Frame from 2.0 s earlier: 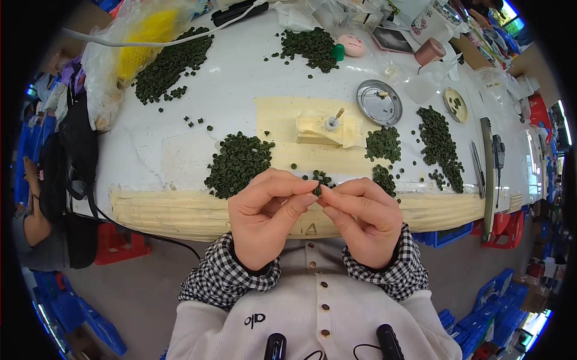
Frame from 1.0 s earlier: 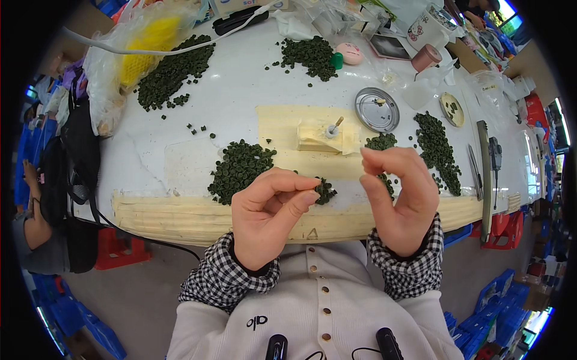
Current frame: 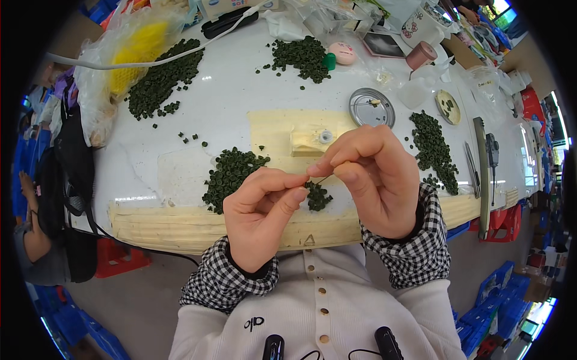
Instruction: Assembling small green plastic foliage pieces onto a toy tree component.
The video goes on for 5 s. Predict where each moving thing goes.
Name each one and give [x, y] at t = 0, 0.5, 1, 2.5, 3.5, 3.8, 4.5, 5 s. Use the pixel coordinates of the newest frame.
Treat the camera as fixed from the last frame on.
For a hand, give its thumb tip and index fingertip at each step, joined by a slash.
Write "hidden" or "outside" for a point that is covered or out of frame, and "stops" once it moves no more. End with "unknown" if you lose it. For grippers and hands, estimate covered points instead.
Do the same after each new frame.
wooden-handled glue needle: [334, 171] [326, 177] [329, 128] [321, 134] stops
left hand: [300, 194]/[302, 180] [301, 194]/[302, 177] [299, 194]/[301, 179] [301, 200]/[305, 184] [302, 200]/[302, 183] [303, 200]/[301, 182] [307, 206]/[300, 190] [307, 205]/[300, 190]
right hand: [330, 169]/[334, 160] [324, 175]/[330, 163] [336, 129]/[344, 123] [334, 209]/[315, 187] [329, 206]/[316, 185] [330, 206]/[315, 187] unknown

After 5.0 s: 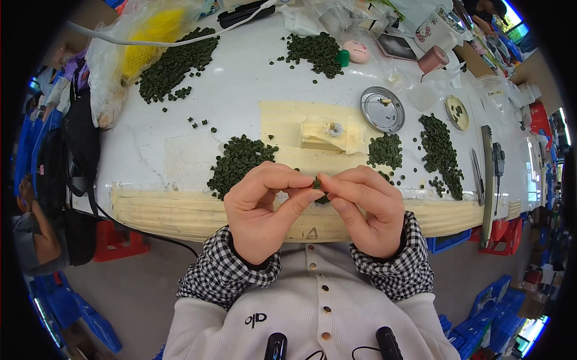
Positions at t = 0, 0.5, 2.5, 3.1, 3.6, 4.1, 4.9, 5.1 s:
left hand: [313, 197]/[308, 180] [312, 197]/[307, 180] [311, 191]/[307, 175] [312, 194]/[307, 177] [306, 187]/[310, 164] [306, 187]/[312, 166] [316, 195]/[328, 183] [287, 198]/[292, 188]

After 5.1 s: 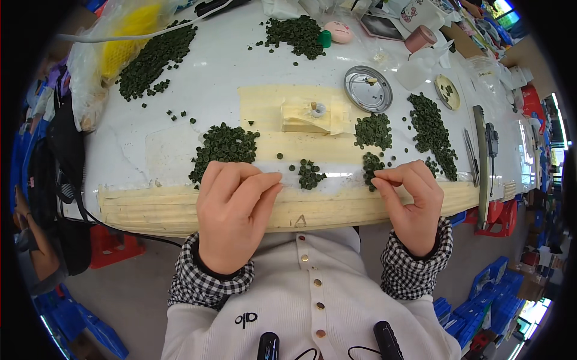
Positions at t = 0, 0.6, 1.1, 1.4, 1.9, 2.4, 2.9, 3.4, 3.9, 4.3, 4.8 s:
small green plastic foliage piece: hidden hidden hidden hidden hidden hidden [309, 189] [306, 185] [315, 192] [314, 190] [305, 176]
small green plastic disc: hidden hidden hidden hidden hidden [347, 198] [338, 193] [327, 186] [319, 188] [316, 188] [307, 173]
left hand: [271, 186]/[275, 175] [255, 187]/[255, 181] [266, 166]/[269, 155] [286, 169]/[289, 156] [246, 185]/[245, 179] [268, 194]/[266, 186] [298, 201]/[306, 183] [296, 195]/[303, 176] [304, 205]/[306, 186] [302, 199]/[307, 183] [296, 188]/[297, 168]
right hand: [379, 182]/[384, 175] [365, 180]/[373, 176] [366, 183]/[372, 177] [364, 179]/[366, 172] [364, 184]/[363, 170] [350, 204]/[342, 187] [341, 204]/[335, 185] [326, 198]/[321, 178] [319, 197]/[318, 178] [320, 198]/[316, 177] [313, 200]/[306, 165]

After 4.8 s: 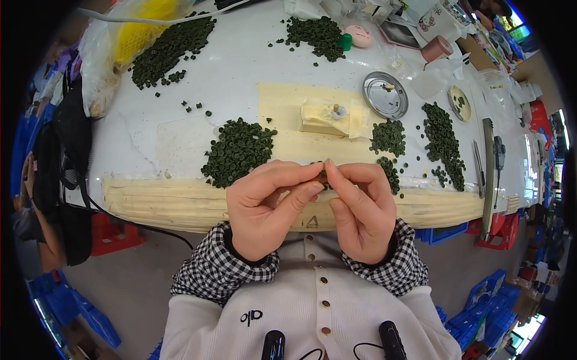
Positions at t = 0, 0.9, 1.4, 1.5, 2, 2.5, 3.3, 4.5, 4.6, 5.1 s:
wooden-handled glue needle: [335, 108] [335, 108] [335, 108] [335, 108] [335, 108] [335, 108] [335, 108] [348, 154] [344, 155] [352, 145]
left hand: [312, 189]/[315, 169] [306, 185]/[309, 170] [307, 186]/[309, 171] [307, 187]/[309, 171] [310, 192]/[311, 176] [313, 196]/[316, 181] [313, 195]/[315, 181] [307, 185]/[309, 170] stops

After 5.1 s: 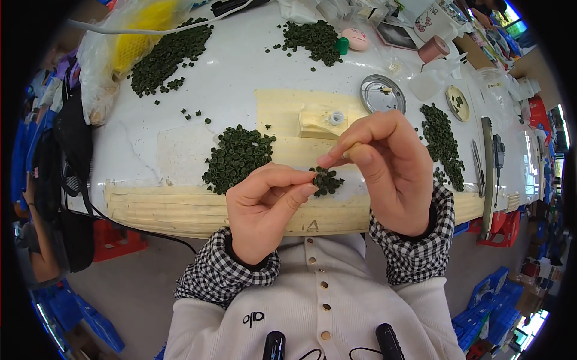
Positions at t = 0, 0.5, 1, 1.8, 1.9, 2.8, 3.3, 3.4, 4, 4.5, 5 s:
wooden-handled glue needle: [350, 152] [339, 111] [334, 114] stops
left hand: [307, 191]/[309, 176] [306, 189]/[308, 174] [303, 189]/[305, 173] [305, 190]/[310, 174] [305, 190]/[310, 174] [304, 191]/[307, 174] [304, 191]/[309, 175] [305, 191]/[309, 176] [303, 202]/[311, 186] outside outside
right hand: [355, 146]/[350, 139] [349, 115]/[353, 106] [330, 199]/[322, 176] [330, 201]/[321, 177] [330, 201]/[321, 177] [328, 203]/[320, 178] [328, 203]/[321, 179] [328, 203]/[320, 179] [396, 166]/[398, 158] [385, 172]/[389, 169] [380, 187]/[385, 181]

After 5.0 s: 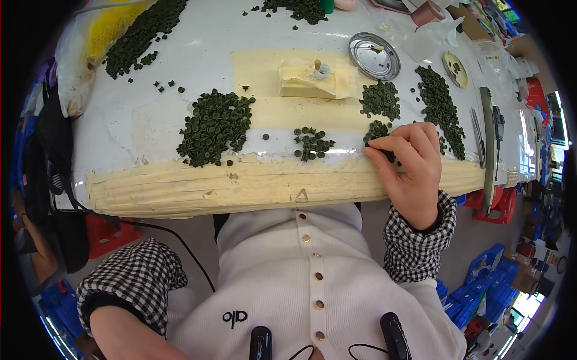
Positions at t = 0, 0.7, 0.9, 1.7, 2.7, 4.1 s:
small green plastic disc: hidden hidden hidden hidden [367, 150] [320, 138]
left hand: outside outside outside outside [269, 163]/[274, 155] [298, 144]/[304, 129]
right hand: [376, 152]/[382, 145] [366, 154]/[371, 148] [364, 153]/[368, 146] [368, 147]/[371, 135] [364, 160]/[361, 140] [324, 146]/[320, 122]

